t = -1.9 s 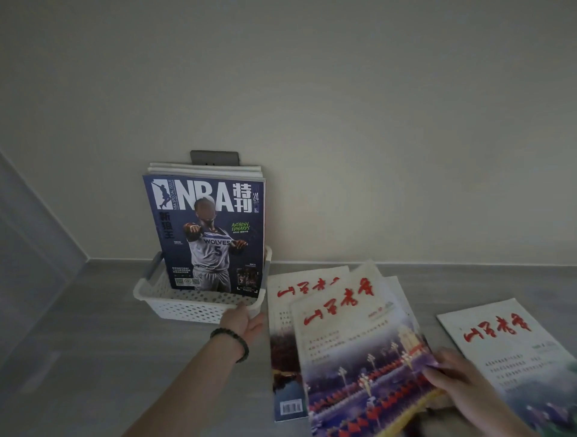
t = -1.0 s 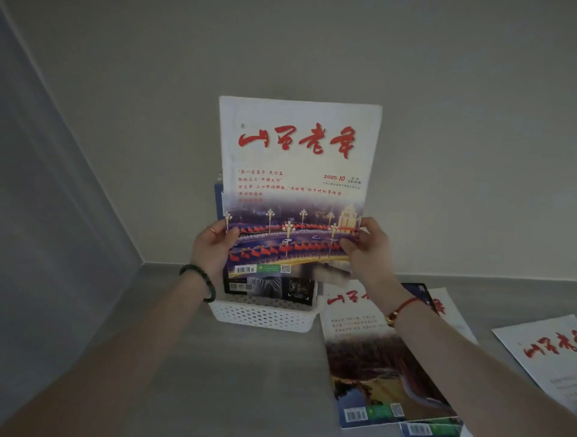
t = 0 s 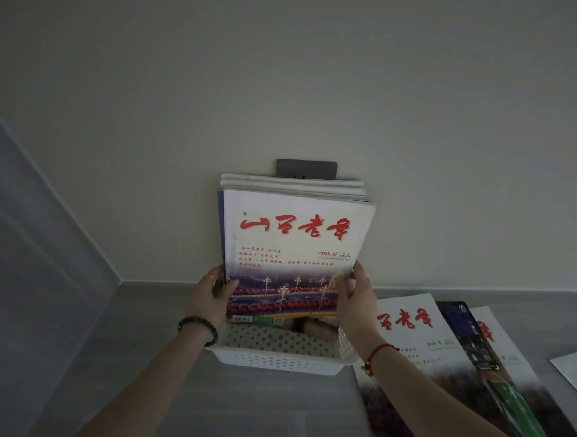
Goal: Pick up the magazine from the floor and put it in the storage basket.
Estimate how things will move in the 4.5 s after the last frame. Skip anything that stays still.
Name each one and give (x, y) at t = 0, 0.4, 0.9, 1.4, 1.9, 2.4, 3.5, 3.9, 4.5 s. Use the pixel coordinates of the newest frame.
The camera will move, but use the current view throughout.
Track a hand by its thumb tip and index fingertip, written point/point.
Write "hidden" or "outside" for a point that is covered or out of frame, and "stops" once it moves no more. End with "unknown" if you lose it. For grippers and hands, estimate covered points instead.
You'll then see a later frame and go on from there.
white magazine with autumn forest cover: (415, 365) (415, 365) (415, 365) (434, 400) (549, 363) (347, 218) (289, 267) stops
left hand: (237, 277)/(234, 264) (233, 281)/(239, 278) (300, 301)/(283, 280) (392, 419)/(357, 395) (444, 386)/(458, 388) (240, 246)/(240, 232) (247, 260)/(240, 242) (245, 262)/(240, 242) (251, 282)/(243, 266)
right hand: (340, 273)/(344, 257) (342, 266)/(342, 253) (431, 328)/(436, 310) (462, 410)/(464, 389) outside (414, 237)/(402, 232) (317, 259)/(337, 242) (319, 263)/(338, 242) (398, 301)/(409, 274)

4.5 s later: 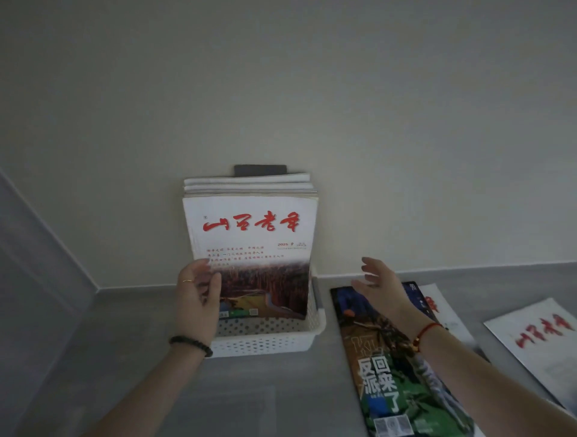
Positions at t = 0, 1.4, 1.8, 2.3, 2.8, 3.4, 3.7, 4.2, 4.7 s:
NBA magazine with green court cover: (397, 360) (435, 314) (359, 246) (247, 238) (261, 262) (256, 266) stops
left hand: (218, 273)/(211, 260) (405, 343)/(398, 305) (298, 287)/(291, 262) (189, 252)/(182, 248) (204, 267)/(195, 258) (202, 220)/(208, 227) (207, 219)/(209, 226) (265, 282)/(269, 278) outside/(440, 420)
right hand: (351, 283)/(361, 259) (483, 319)/(469, 313) (420, 246)/(420, 245) (301, 232)/(298, 227) (304, 257)/(307, 249) (278, 230)/(291, 214) (284, 217)/(298, 206) (433, 276)/(433, 261) outside

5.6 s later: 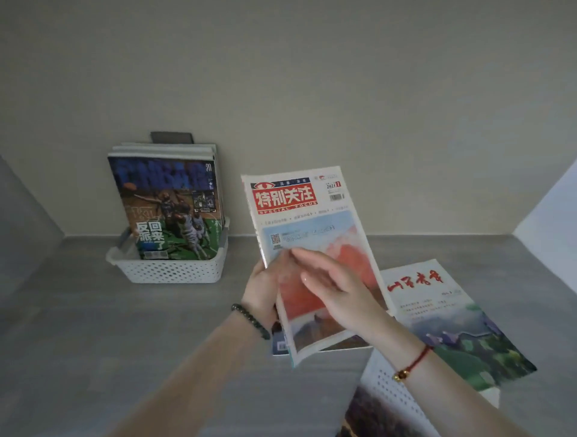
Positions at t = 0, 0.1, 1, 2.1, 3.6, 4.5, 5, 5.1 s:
Special Focus magazine with red sunset cover: (311, 257) (276, 256) (82, 148) (120, 188) (120, 188) hidden hidden hidden
white magazine with autumn forest cover: (343, 344) (343, 344) (343, 344) (343, 344) (251, 206) (197, 225) (182, 221) (182, 221)
left hand: (293, 251)/(301, 245) (268, 251)/(275, 245) (117, 176)/(112, 174) (217, 239)/(219, 244) (181, 209)/(187, 203) (135, 223)/(124, 219) (140, 224)/(126, 227) (155, 225)/(145, 228)
right hand: (295, 277)/(281, 250) (290, 259)/(300, 222) (187, 175)/(183, 175) (322, 275)/(328, 265) (274, 195)/(269, 192) (208, 214)/(211, 212) (231, 224)/(229, 215) (250, 230)/(247, 222)

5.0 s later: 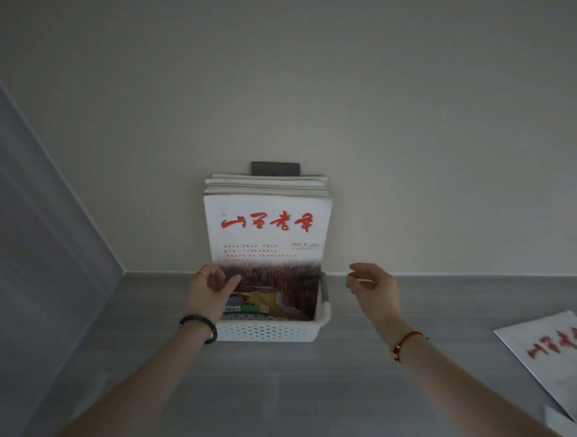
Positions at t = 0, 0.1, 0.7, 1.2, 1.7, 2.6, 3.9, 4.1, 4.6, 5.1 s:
white magazine with green landscape cover: (548, 356) (548, 356) (548, 356) (558, 389) (544, 426) (380, 276) (272, 259) (270, 260) (258, 250) (258, 250)
left hand: (238, 276)/(226, 282) (261, 280)/(251, 285) (490, 356)/(480, 350) (576, 413)/(553, 409) (560, 406)/(550, 396) (352, 286)/(361, 280) (221, 253)/(218, 238) (220, 256)/(214, 243) (318, 337)/(303, 321) outside
right hand: (349, 277)/(349, 267) (378, 288)/(378, 279) outside outside outside (485, 291)/(488, 285) (317, 242)/(323, 228) (319, 247)/(326, 230) (477, 333)/(474, 309) outside

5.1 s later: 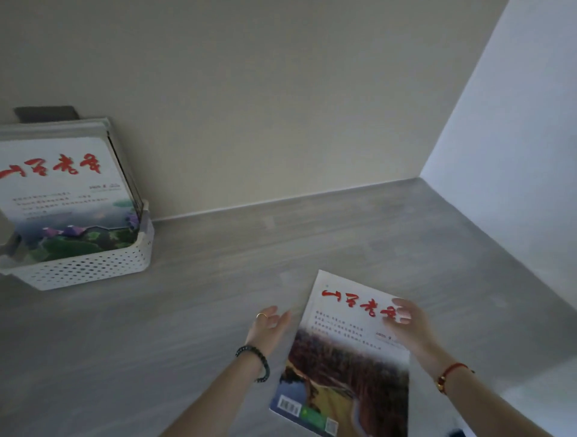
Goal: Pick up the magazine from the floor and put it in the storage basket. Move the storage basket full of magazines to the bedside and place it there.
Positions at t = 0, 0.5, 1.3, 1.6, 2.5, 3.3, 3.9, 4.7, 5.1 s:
white magazine with autumn forest cover: (350, 356) (349, 363) (179, 219) (53, 155) (79, 207) (90, 209) (79, 206) (63, 204) (81, 210)
white perforated storage basket: (83, 261) (83, 261) (83, 261) (83, 261) (83, 261) (74, 261) (69, 257) stops
magazine stack with blue NBA player cover: (54, 125) (54, 125) (54, 125) (54, 125) (54, 125) (54, 125) (57, 129) (42, 130) (56, 134)
left hand: (289, 312)/(279, 307) (310, 334)/(308, 330) (110, 228)/(120, 220) outside (19, 219)/outside (33, 240)/(30, 224) (30, 175)/(32, 169) (20, 182)/(15, 171) (50, 232)/(41, 209)
right hand: (382, 321)/(391, 305) (395, 346)/(406, 330) (231, 226)/(223, 216) (122, 158)/(122, 161) (122, 200)/(126, 198) (143, 240)/(154, 223) (84, 176)/(108, 160) (64, 163)/(94, 150) (79, 186)/(93, 170)

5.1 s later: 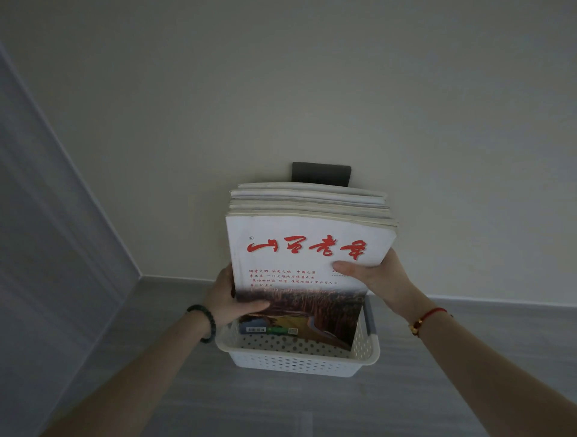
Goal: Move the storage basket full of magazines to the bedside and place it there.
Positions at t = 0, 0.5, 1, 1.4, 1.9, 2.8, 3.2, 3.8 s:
white magazine with autumn forest cover: (305, 284) (303, 293) outside outside outside outside outside hidden
white perforated storage basket: (298, 355) (301, 363) outside outside outside outside stops
magazine stack with blue NBA player cover: (311, 193) (306, 202) (150, 337) outside hidden hidden hidden hidden
left hand: (271, 305)/(256, 266) (237, 333)/(239, 300) outside outside outside unknown
right hand: (335, 269)/(338, 241) (336, 282)/(333, 252) (248, 415)/(231, 358) outside outside outside outside outside

